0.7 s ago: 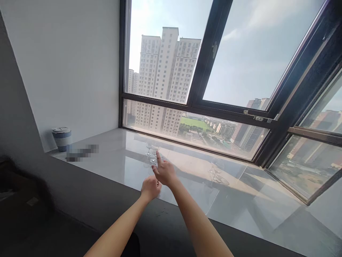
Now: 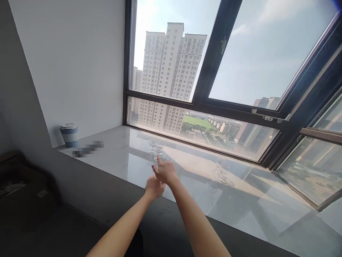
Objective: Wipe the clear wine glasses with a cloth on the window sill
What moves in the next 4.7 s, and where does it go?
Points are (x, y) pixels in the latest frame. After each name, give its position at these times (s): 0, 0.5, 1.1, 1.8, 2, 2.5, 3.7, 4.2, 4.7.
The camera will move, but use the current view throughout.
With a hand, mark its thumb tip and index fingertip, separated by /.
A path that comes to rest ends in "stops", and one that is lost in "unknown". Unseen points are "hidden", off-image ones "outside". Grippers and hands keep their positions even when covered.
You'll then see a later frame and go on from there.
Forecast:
grey cloth: (163, 166) (162, 168) (162, 163) (174, 158) (168, 173) (171, 175) (176, 180) stops
clear wine glass: (162, 174) (162, 175) (162, 175) (164, 173) (164, 175) (154, 167) (156, 169) (184, 160) (232, 180)
right hand: (153, 166)/(157, 155) (159, 161)/(160, 157) (159, 161)/(161, 155) (185, 149)/(182, 150) (177, 162)/(173, 163) (179, 170)/(180, 167) (157, 175)/(164, 157) (184, 162)/(195, 153) (227, 175)/(243, 173)

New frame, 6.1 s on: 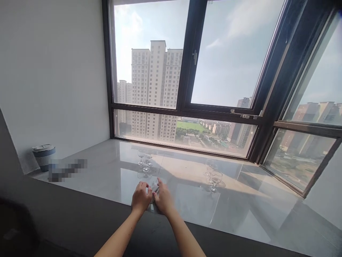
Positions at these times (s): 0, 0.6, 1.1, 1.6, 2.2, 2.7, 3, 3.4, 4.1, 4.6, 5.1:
grey cloth: (154, 191) (175, 191) (175, 192) (175, 190) (177, 190) (176, 192) (176, 192) (176, 192) (176, 191) (155, 172) (144, 176)
clear wine glass: (146, 163) (146, 163) (146, 163) (146, 163) (148, 163) (151, 181) (152, 181) (151, 180) (150, 182) stops
left hand: (148, 187)/(149, 189) (147, 190)/(148, 190) (147, 190)/(148, 191) (151, 175)/(149, 172) (152, 172)/(150, 170) (153, 202)/(155, 194) (149, 198)/(150, 196) (151, 189)/(149, 188) (149, 191)/(149, 194) stops
right hand: (156, 194)/(158, 178) (183, 197)/(181, 185) (179, 197)/(180, 187) (178, 196)/(179, 188) (179, 196)/(180, 187) (180, 197)/(180, 188) (180, 197)/(180, 188) (180, 197)/(180, 188) (180, 197)/(184, 188) (166, 172)/(158, 158) (154, 178)/(146, 165)

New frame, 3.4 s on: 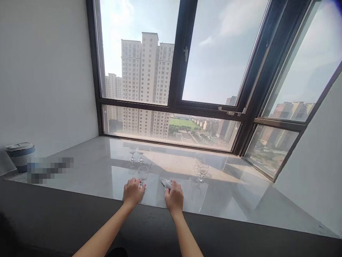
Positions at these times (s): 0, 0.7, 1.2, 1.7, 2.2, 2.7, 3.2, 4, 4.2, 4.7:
grey cloth: (167, 184) (167, 183) (147, 166) (138, 170) (139, 166) hidden hidden (145, 160) (144, 165) (147, 178)
left hand: (143, 183)/(140, 182) (141, 186)/(140, 188) (141, 186)/(140, 188) (140, 186)/(140, 188) (140, 187)/(141, 184) (139, 186)/(140, 189) (139, 187)/(140, 188) (141, 186)/(142, 188) (141, 186)/(141, 189) (139, 182)/(141, 185)
right hand: (170, 188)/(170, 181) (170, 188)/(174, 180) (156, 166)/(149, 153) (145, 173)/(137, 160) (132, 173)/(136, 159) (132, 170)/(135, 161) (130, 171)/(134, 164) (150, 153)/(152, 148) (149, 157)/(150, 153) (153, 171)/(154, 169)

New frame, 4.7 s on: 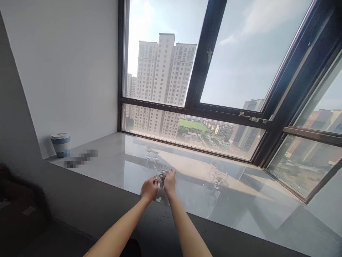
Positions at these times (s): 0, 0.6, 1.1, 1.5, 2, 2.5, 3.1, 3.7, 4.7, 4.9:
grey cloth: (163, 177) (155, 182) (160, 182) (165, 180) (165, 180) (165, 181) (165, 180) (163, 181) (180, 185) (180, 184)
clear wine glass: (158, 179) (138, 171) (158, 176) (177, 163) (207, 170) stops
left hand: (156, 180)/(157, 184) (149, 175)/(150, 180) (157, 180)/(157, 180) (161, 183)/(157, 174) (160, 183)/(158, 178) (160, 183)/(158, 179) (160, 183)/(158, 179) (159, 187)/(161, 177) (157, 164)/(156, 162) unknown
right hand: (169, 171)/(170, 169) (161, 172)/(164, 165) (157, 179)/(167, 161) (173, 161)/(182, 150) (198, 162)/(204, 151) (202, 161)/(203, 154) (206, 161)/(202, 153) (159, 181)/(159, 172) (179, 187)/(182, 177) (179, 186)/(182, 178)

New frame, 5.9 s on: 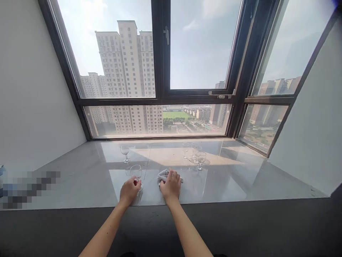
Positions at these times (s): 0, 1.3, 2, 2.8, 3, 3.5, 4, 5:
grey cloth: (166, 177) (152, 168) (129, 175) (129, 177) (129, 178) (131, 176) (134, 174) (144, 171)
clear wine glass: (136, 175) (136, 181) (135, 184) hidden hidden hidden (136, 182) (136, 182)
left hand: (140, 181)/(139, 183) (139, 187)/(140, 189) (141, 190)/(142, 186) (139, 189)/(140, 186) (140, 189)/(141, 187) (138, 189)/(139, 190) (138, 189)/(141, 189) (139, 186)/(142, 186)
right hand: (165, 181)/(169, 171) (159, 171)/(158, 163) (128, 181)/(129, 165) (120, 178)/(128, 161) (121, 179)/(128, 164) (121, 183)/(128, 164) (124, 177)/(130, 163) (145, 171)/(145, 165)

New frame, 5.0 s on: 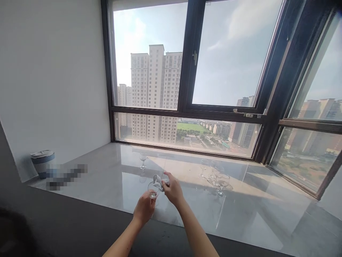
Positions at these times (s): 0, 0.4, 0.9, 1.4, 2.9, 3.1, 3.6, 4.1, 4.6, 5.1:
grey cloth: (161, 181) (159, 183) (150, 192) (152, 191) (161, 197) (160, 196) (161, 197) (160, 196) (153, 198) (167, 200)
clear wine glass: (153, 191) (151, 191) (132, 184) (129, 184) (211, 177) stops
left hand: (155, 196)/(157, 196) (154, 195)/(157, 197) (143, 185)/(143, 196) (142, 186)/(145, 193) (157, 195)/(153, 189) (157, 195)/(153, 190) (157, 195)/(153, 190) (157, 195)/(153, 190) (148, 193)/(151, 186) (151, 194)/(152, 191)
right hand: (163, 181)/(163, 174) (160, 185)/(162, 172) (152, 197)/(154, 181) (157, 194)/(160, 176) (208, 171)/(206, 159) (209, 172)/(205, 159) (207, 171)/(204, 160) (202, 165)/(202, 157) (159, 199)/(156, 182) (168, 203)/(168, 186)

